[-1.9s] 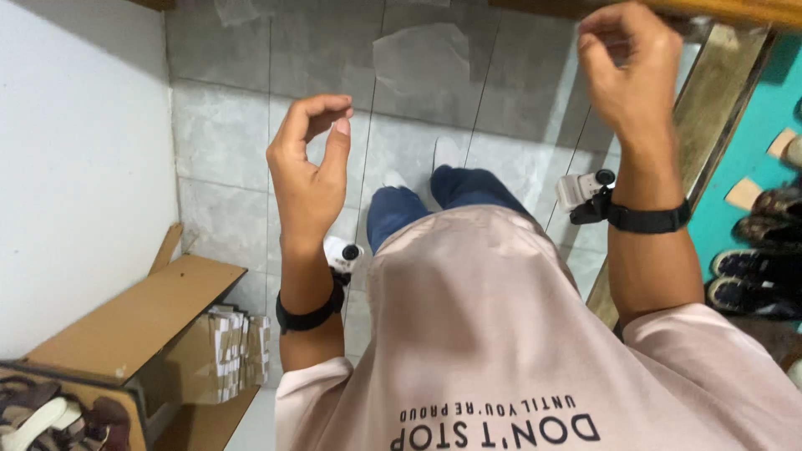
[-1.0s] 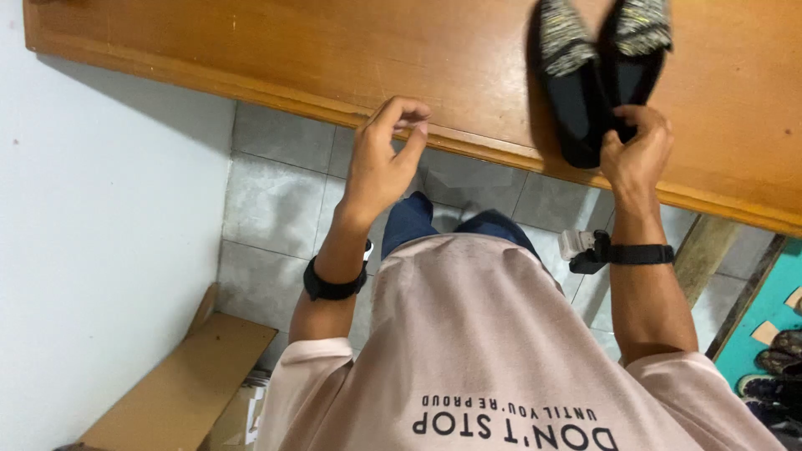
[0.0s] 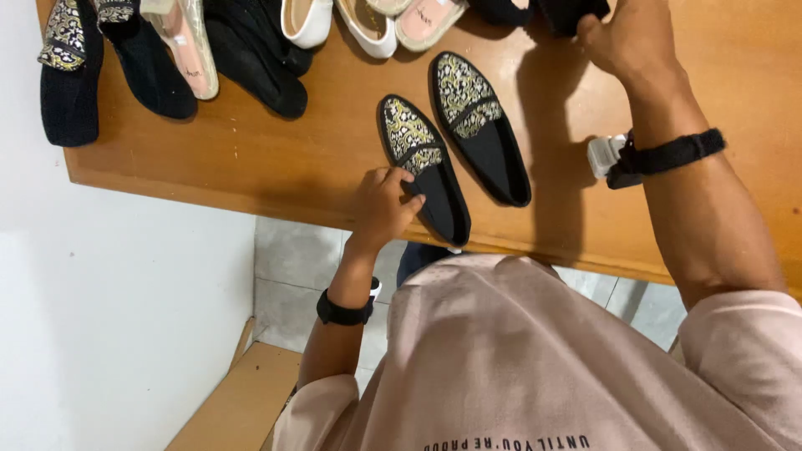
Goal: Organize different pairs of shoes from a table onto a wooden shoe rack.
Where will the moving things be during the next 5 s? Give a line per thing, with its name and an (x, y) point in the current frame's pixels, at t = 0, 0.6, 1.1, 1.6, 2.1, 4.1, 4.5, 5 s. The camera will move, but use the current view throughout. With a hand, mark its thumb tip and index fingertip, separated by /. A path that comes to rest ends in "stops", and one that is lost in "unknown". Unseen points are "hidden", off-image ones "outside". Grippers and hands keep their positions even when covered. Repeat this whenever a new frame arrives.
black loafer with gold pattern: (424, 169) (433, 140) (425, 134) (422, 180) stops
black loafer with silver geometric pattern: (570, 13) (581, 60) (556, 111) (553, 132) stops
black loafer with gold pattern: (499, 10) (499, 10) (499, 10) (598, 70) (675, 116) hidden hidden hidden
black loafer with gold pattern: (70, 65) (70, 65) (70, 65) (70, 65) (70, 65) (100, 68) (147, 105) (139, 89)
left hand: (420, 198)/(408, 179) (439, 169)/(422, 144) (413, 161)/(405, 132) (309, 154)/(302, 128) (367, 144)/(363, 119) (81, 109)/(52, 100) (142, 110)/(142, 107) (154, 102)/(145, 107)
right hand: (589, 23)/outside (589, 136)/(602, 130) (566, 126)/(575, 114) unknown

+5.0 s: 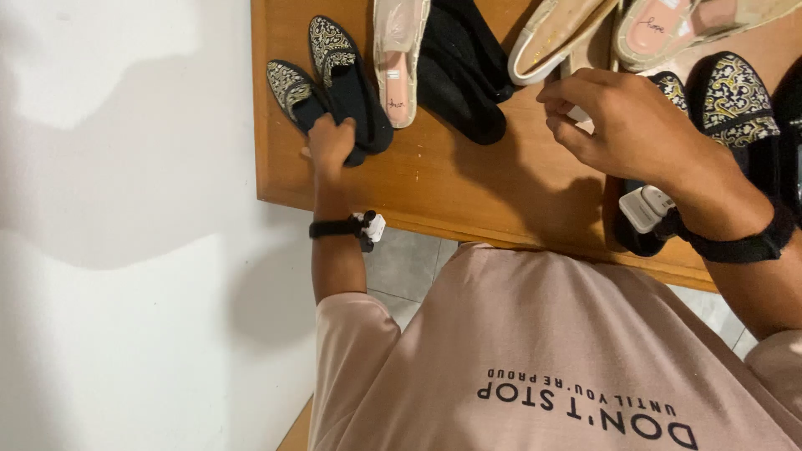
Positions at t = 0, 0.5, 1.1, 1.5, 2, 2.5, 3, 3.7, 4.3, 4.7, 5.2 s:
black loafer with gold pattern: (308, 109) (439, 81) (622, 70) (582, 84) (589, 80) (576, 72) (583, 103) (669, 222) (621, 270) (665, 283) outside
black loafer with gold pattern: (350, 83) (516, 110) (697, 111) (659, 104) (657, 95) (656, 98) (671, 134) (769, 288) (690, 332) (701, 347) outside
left hand: (349, 122)/(337, 126) (464, 147)/(447, 138) (588, 128)/(592, 103) (547, 128)/(535, 90) (565, 151)/(557, 93) (558, 143)/(529, 95) (565, 158)/(543, 107) (636, 261)/(627, 212) (591, 302)/(596, 271) (612, 305)/(626, 278) outside
right hand: (558, 121)/(548, 97) (651, 149)/(642, 127) (671, 165)/(705, 127) (645, 138)/(675, 126) (675, 121)/(687, 112) (664, 117)/(693, 97) (625, 192)/(667, 116) (722, 299)/(769, 263) (660, 348)/(715, 324) (635, 347)/(694, 343) outside

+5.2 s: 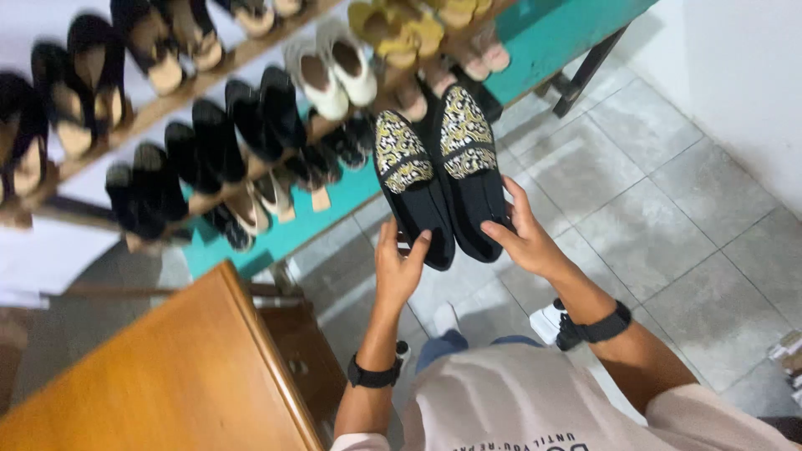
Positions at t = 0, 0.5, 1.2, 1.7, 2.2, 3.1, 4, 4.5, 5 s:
black loafer with gold pattern: (414, 188) outside outside outside outside outside outside hidden hidden
black loafer with gold pattern: (471, 170) outside outside outside outside outside outside hidden hidden
left hand: (426, 231)/(409, 216) outside outside outside outside outside outside outside outside
right hand: (488, 226)/(503, 178) outside outside outside outside outside outside unknown

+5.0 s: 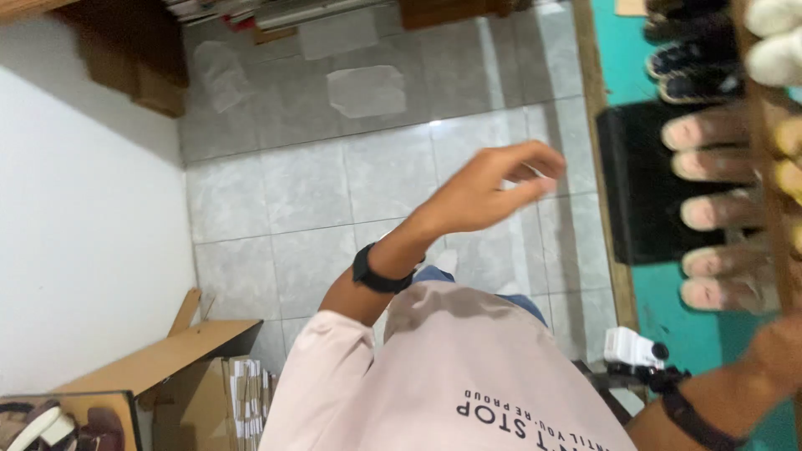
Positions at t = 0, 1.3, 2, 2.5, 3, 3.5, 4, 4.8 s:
left hand: (549, 195)/(564, 176) outside outside outside outside outside outside outside
right hand: (766, 245)/(756, 253) outside outside outside outside outside outside outside

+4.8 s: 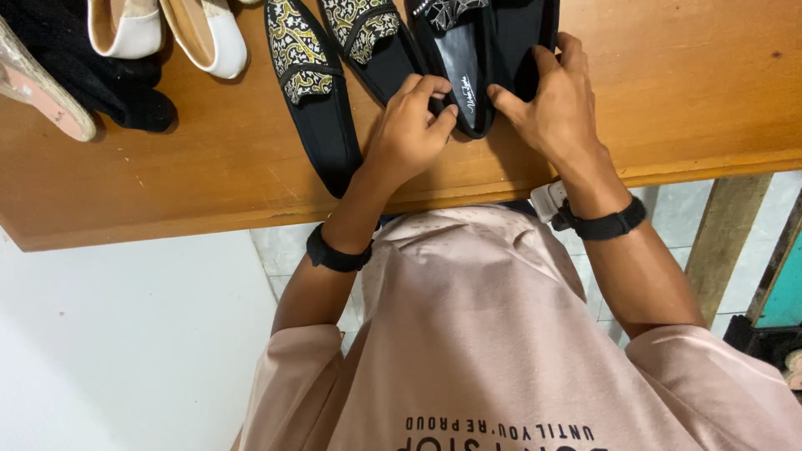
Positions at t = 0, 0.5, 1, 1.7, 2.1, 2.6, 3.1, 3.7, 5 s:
black loafer with silver geometric pattern: (456, 53) (452, 49) (454, 41) outside (436, 12) (497, 65) (656, 227) (682, 435) outside
black loafer with gold pattern: (524, 40) (519, 45) (529, 28) outside (549, 35) (596, 125) (704, 312) outside outside
left hand: (454, 106)/(449, 89) (461, 94)/(420, 56) (457, 116)/(424, 64) (440, 78)/(415, 24) (416, 102)/(393, 73) (469, 170)/(461, 142) (634, 371)/(647, 347) outside outside
right hand: (492, 91)/(539, 50) (532, 83)/(565, 17) (552, 83)/(572, 40) (570, 89)/(611, 8) (532, 135)/(583, 79) (556, 229)/(620, 205) (639, 405)/(707, 424) outside outside

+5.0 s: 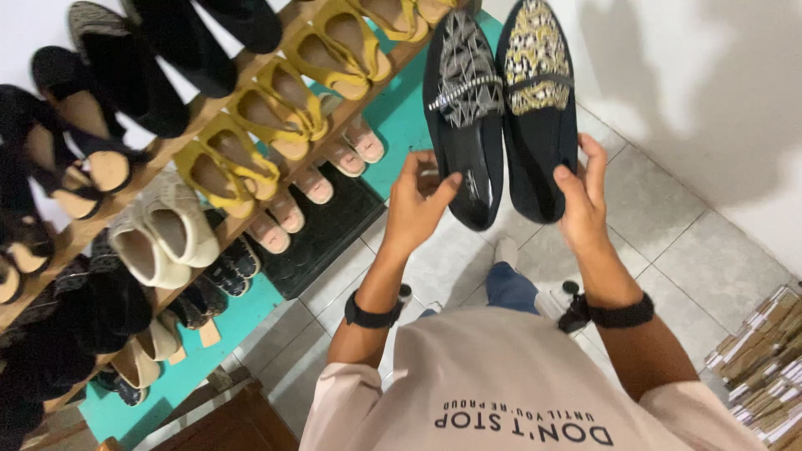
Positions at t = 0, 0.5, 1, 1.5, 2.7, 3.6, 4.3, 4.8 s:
black loafer with silver geometric pattern: (466, 119) outside outside outside outside outside outside hidden
black loafer with gold pattern: (539, 106) outside outside outside outside outside outside hidden
left hand: (458, 177)/(442, 161) (558, 24)/outside outside outside outside outside outside outside
right hand: (560, 172)/(580, 137) (631, 9)/outside outside outside outside outside outside unknown

